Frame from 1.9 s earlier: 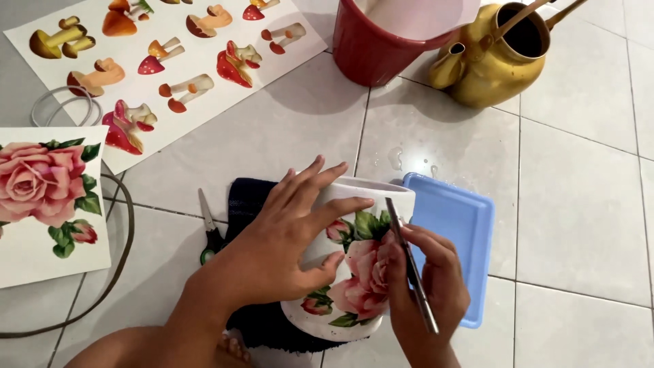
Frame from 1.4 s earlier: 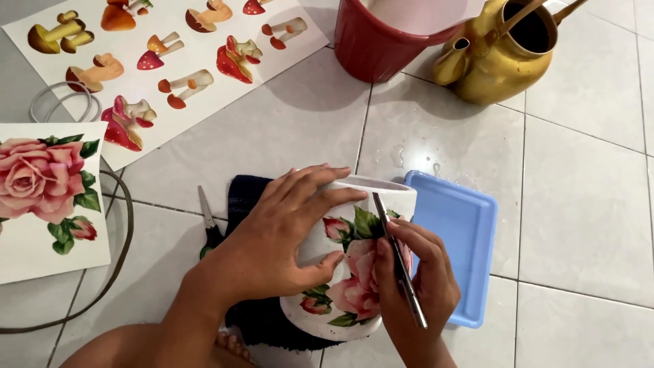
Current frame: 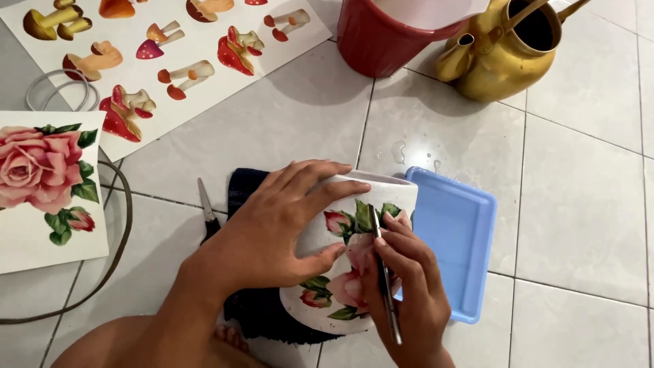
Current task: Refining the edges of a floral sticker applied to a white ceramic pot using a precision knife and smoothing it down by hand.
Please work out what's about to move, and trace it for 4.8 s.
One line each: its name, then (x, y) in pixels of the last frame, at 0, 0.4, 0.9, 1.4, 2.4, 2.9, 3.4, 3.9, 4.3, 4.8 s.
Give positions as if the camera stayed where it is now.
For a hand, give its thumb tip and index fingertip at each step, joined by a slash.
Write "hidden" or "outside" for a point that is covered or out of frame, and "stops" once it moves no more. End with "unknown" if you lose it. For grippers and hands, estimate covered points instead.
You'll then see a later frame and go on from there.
silver precision knife: (385, 274) (422, 250) (427, 233) (432, 240) (436, 245) (407, 262) (400, 263) (386, 264) (387, 269) (387, 274)
left hand: (338, 252)/(363, 187) (348, 267)/(360, 186) (339, 267)/(354, 185) (339, 267)/(354, 187) (341, 266)/(354, 186) (354, 261)/(357, 183) (363, 270)/(366, 186) (354, 267)/(363, 192) (351, 266)/(361, 192) (348, 266)/(360, 195)
right hand: (364, 260)/(375, 246) (393, 251)/(397, 231) (403, 242)/(403, 219) (407, 247)/(409, 227) (414, 246)/(417, 231) (391, 246)/(405, 229) (382, 247)/(395, 231) (369, 253)/(376, 237) (367, 255)/(376, 241) (368, 258)/(377, 250)

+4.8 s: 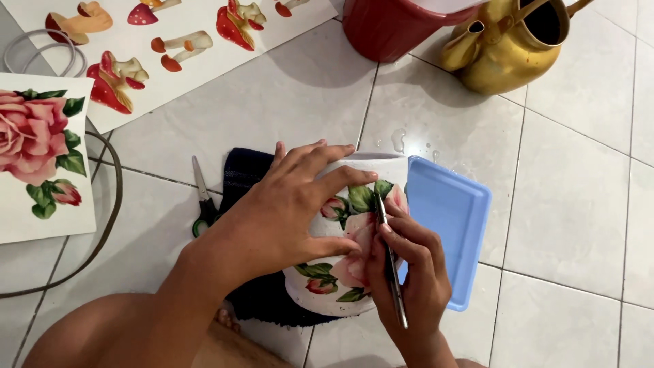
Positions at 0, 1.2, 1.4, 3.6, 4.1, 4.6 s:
white ceramic pot with rose sticker: (344, 235) (342, 239) (340, 238) hidden (373, 155) (373, 155)
silver precision knife: (391, 260) (405, 227) (420, 226) hidden hidden hidden
left hand: (351, 250)/(368, 178) (332, 259)/(370, 163) (335, 261)/(371, 186) outside outside outside
right hand: (372, 243)/(383, 235) (388, 215)/(399, 196) (401, 212)/(411, 197) unknown

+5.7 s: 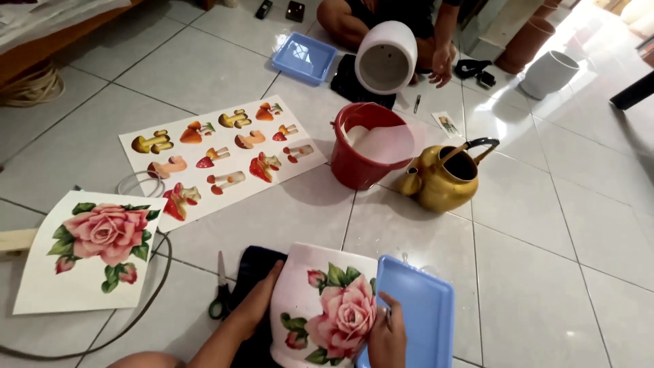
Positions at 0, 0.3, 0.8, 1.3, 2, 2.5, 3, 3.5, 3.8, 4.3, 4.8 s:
white ceramic pot with rose sticker: (323, 307) (324, 312) (325, 309) (335, 309) (327, 306) (327, 308) (329, 310) (334, 319) (331, 308) (331, 305) (324, 306)
silver precision knife: (388, 315) (385, 319) (398, 321) (408, 328) (397, 324) (392, 327) (418, 334) (480, 312) (408, 311) (401, 305) (399, 308)
left hand: (278, 266)/(295, 277) (283, 268)/(294, 276) (297, 274)/(271, 259) (283, 263)/(288, 264) (281, 263)/(287, 251) (260, 275)/(283, 271) (254, 278)/(263, 258) (347, 357)/(353, 266) (354, 335)/(348, 249) (347, 311)/(347, 254) (345, 304)/(344, 248)
right hand: (380, 313)/(382, 299) (378, 318)/(373, 304) (395, 316)/(386, 304) (404, 324)/(391, 312) (393, 318)/(385, 308) (383, 322)/(371, 313) (416, 331)/(410, 315) (485, 301)/(460, 283) (395, 306)/(398, 290) (384, 300)/(390, 290) (386, 297)/(383, 294)

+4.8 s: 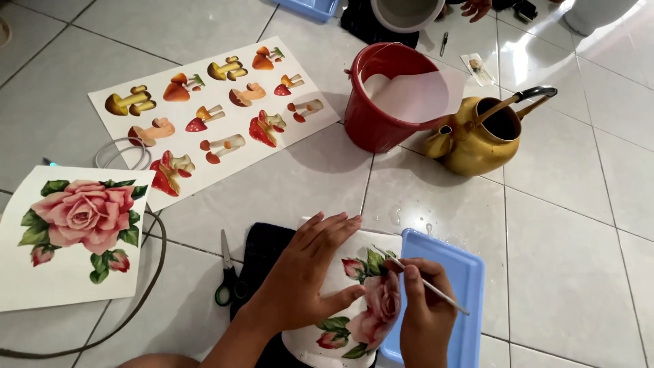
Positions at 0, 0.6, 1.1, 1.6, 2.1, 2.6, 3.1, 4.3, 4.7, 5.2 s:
white ceramic pot with rose sticker: (340, 294) (334, 296) (333, 292) (336, 291) (335, 292) (336, 290) (336, 289) (338, 288) (336, 287) (332, 283)
silver precision knife: (424, 282) (430, 269) (418, 269) (421, 267) (420, 275) (424, 276) (403, 291) (374, 293) (386, 291) (382, 287)
left hand: (365, 289)/(360, 225) (363, 287)/(359, 262) (351, 280)/(353, 261) (349, 279)/(353, 262) (347, 277)/(352, 259) (344, 275)/(350, 262) (340, 268)/(348, 252) (354, 266)/(355, 250) (344, 263)/(348, 248) (334, 260)/(343, 242)
right hand: (409, 270)/(404, 267) (428, 261)/(417, 258) (414, 263)/(407, 262) (414, 261)/(406, 261) (416, 269)/(409, 271) (419, 270)/(412, 270) (393, 283)/(399, 266) (363, 288)/(373, 265) (373, 293)/(376, 263) (371, 289)/(373, 263)

